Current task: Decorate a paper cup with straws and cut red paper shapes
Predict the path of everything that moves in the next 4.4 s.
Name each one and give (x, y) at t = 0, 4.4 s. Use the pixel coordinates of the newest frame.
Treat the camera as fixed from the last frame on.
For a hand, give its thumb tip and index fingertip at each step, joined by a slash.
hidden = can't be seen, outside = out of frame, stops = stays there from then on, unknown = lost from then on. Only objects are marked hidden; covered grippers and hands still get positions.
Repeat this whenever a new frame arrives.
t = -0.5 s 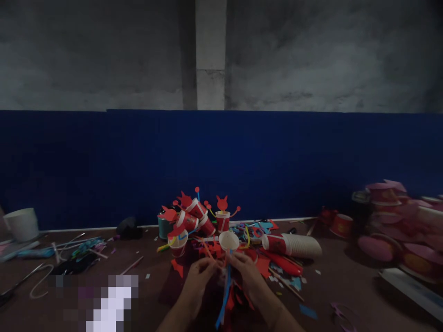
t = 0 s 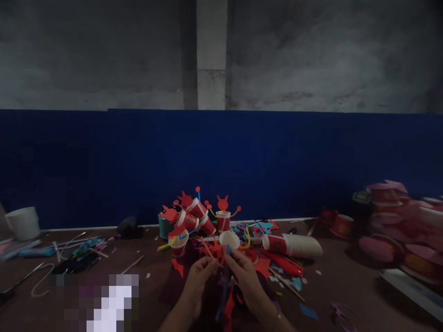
left hand: (218, 261)/(218, 267) (227, 223)/(233, 231)

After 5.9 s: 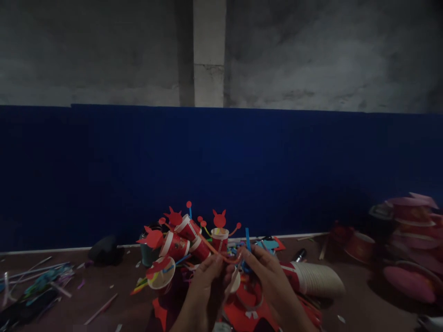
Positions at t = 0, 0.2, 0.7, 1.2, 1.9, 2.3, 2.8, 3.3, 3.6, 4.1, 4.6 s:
red and white paper cup: (233, 280) (233, 280) (223, 276) (227, 282) (232, 272) (232, 272) (233, 275) (234, 277) (232, 279) (234, 277) (234, 272)
blue straw: (248, 245) (242, 256) (243, 265) (268, 252) (259, 269) (261, 269) (259, 274) (261, 276) (259, 256) (259, 257) (270, 271)
orange straw: (220, 255) (235, 269) (233, 272) (248, 248) (246, 261) (246, 260) (246, 265) (248, 267) (245, 253) (243, 256) (254, 256)
left hand: (223, 256)/(222, 259) (232, 268)/(232, 280) (241, 297)/(236, 307) (232, 307)/(219, 251) (241, 287)/(217, 236) (240, 286)/(219, 238) (237, 291)/(221, 240) (241, 292)/(224, 242) (227, 276)/(227, 251) (244, 301)/(236, 258) (245, 297)/(238, 256)
right hand: (241, 248)/(236, 257) (234, 260)/(237, 273) (232, 280)/(231, 283) (249, 249)/(244, 251) (243, 261)/(236, 259) (243, 261)/(237, 261) (244, 265)/(236, 260) (245, 266)/(237, 261) (242, 257)/(237, 261) (235, 258)/(240, 266) (242, 255)/(237, 262)

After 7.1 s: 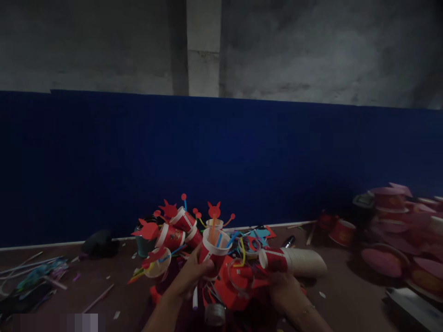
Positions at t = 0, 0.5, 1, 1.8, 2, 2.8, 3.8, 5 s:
red and white paper cup: (214, 251) (216, 250) (216, 251) (224, 263) (214, 250) (220, 258) (216, 251) (223, 259)
blue straw: (226, 241) (228, 252) (228, 255) (234, 268) (224, 256) (232, 266) (231, 262) (238, 273)
orange straw: (214, 233) (214, 245) (217, 241) (226, 255) (209, 235) (217, 243) (220, 249) (235, 250)
long wooden stick: hidden (290, 264) (260, 266) (232, 262) (242, 262) (241, 264) (298, 241) (268, 251)
left hand: (213, 260)/(215, 234) (215, 267)/(213, 234) (217, 270)/(216, 235) (229, 277)/(226, 247) (226, 269)/(222, 241) (229, 276)/(222, 240) (208, 261)/(212, 233) (217, 272)/(223, 242)

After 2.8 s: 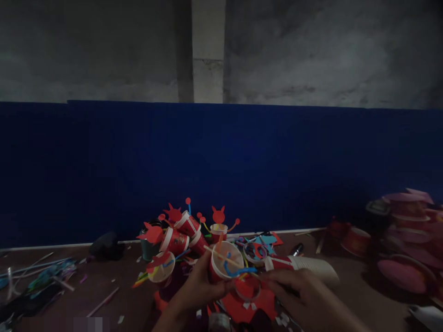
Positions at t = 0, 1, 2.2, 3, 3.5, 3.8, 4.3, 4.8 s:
red and white paper cup: (224, 264) (220, 257) (227, 266) (223, 259) (228, 263) (236, 274) (234, 273) (237, 277)
blue straw: (237, 273) (235, 269) (243, 281) (234, 271) (232, 266) (248, 290) (250, 283) (259, 303)
orange straw: (221, 248) (225, 255) (239, 256) (242, 273) (230, 243) (240, 252) (238, 257) hidden
long wooden stick: (246, 271) (306, 248) (274, 259) (300, 257) (267, 297) hidden hidden hidden
left hand: (234, 283)/(226, 246) (212, 267)/(216, 238) (221, 279)/(227, 248) (226, 276)/(224, 245) (235, 289)/(227, 246) (244, 307)/(238, 257) (246, 300)/(238, 258) (250, 304)/(243, 262)
right hand: (264, 278)/(263, 295) (336, 275)/(317, 250) (283, 252)/(273, 262) (313, 251)/(296, 245) (255, 250)/(249, 256) (239, 251)/(237, 256) (240, 262)/(237, 271) (246, 273)/(243, 285)

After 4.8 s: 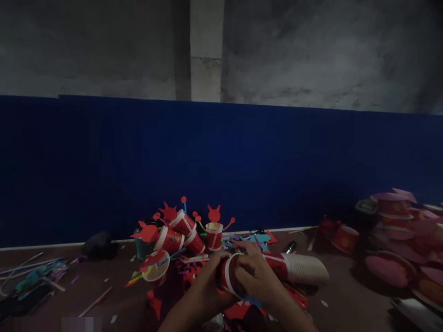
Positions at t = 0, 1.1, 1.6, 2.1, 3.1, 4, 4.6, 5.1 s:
red and white paper cup: (230, 275) (233, 273) (233, 274) (239, 288) (234, 275) (235, 278) (236, 281) (237, 291)
blue straw: (251, 300) (249, 296) (246, 295) (231, 297) (220, 262) (241, 276) (242, 274) hidden
orange straw: hidden hidden hidden (246, 287) (255, 246) hidden hidden hidden
long wooden stick: hidden hidden hidden (280, 313) (274, 305) hidden hidden hidden
left hand: (243, 300)/(237, 259) (243, 294)/(239, 256) (244, 297)/(237, 257) (245, 326)/(242, 280) (246, 296)/(239, 257) unknown
right hand: (240, 270)/(237, 282) (240, 267)/(230, 269) (237, 262)/(230, 269) (239, 262)/(234, 260) (261, 233)/(259, 236) (243, 276)/(230, 263) (250, 281)/(236, 287) unknown

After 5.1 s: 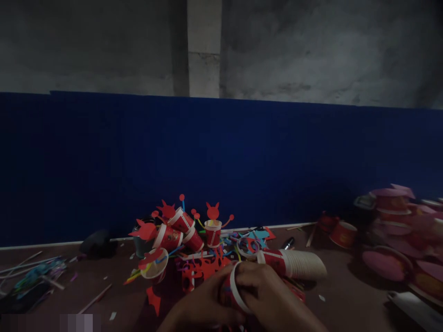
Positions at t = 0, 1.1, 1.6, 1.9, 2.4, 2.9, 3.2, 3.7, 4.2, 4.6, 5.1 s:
red and white paper cup: (235, 288) (222, 254) (226, 260) (226, 261) (229, 265) (224, 251) (229, 259) (233, 262) (235, 265) stops
blue straw: hidden (234, 286) (241, 294) (244, 298) (252, 306) (245, 271) (242, 255) (253, 279) (254, 281) (256, 282) (256, 285)
orange straw: hidden (223, 238) (222, 242) (219, 236) (218, 237) (206, 233) (213, 236) (211, 235) (210, 245) (207, 250) (211, 251)
long wooden stick: hidden (275, 308) hidden hidden hidden (267, 295) (280, 313) (278, 309) stops
left hand: (246, 329)/(249, 267) (224, 272)/(212, 241) (229, 275)/(220, 248) (230, 278)/(220, 246) (228, 279)/(224, 251) (226, 267)/(214, 242) (232, 275)/(220, 247) (235, 281)/(223, 250) (243, 284)/(229, 253) (239, 277)/(222, 253) (244, 285)/(223, 254)

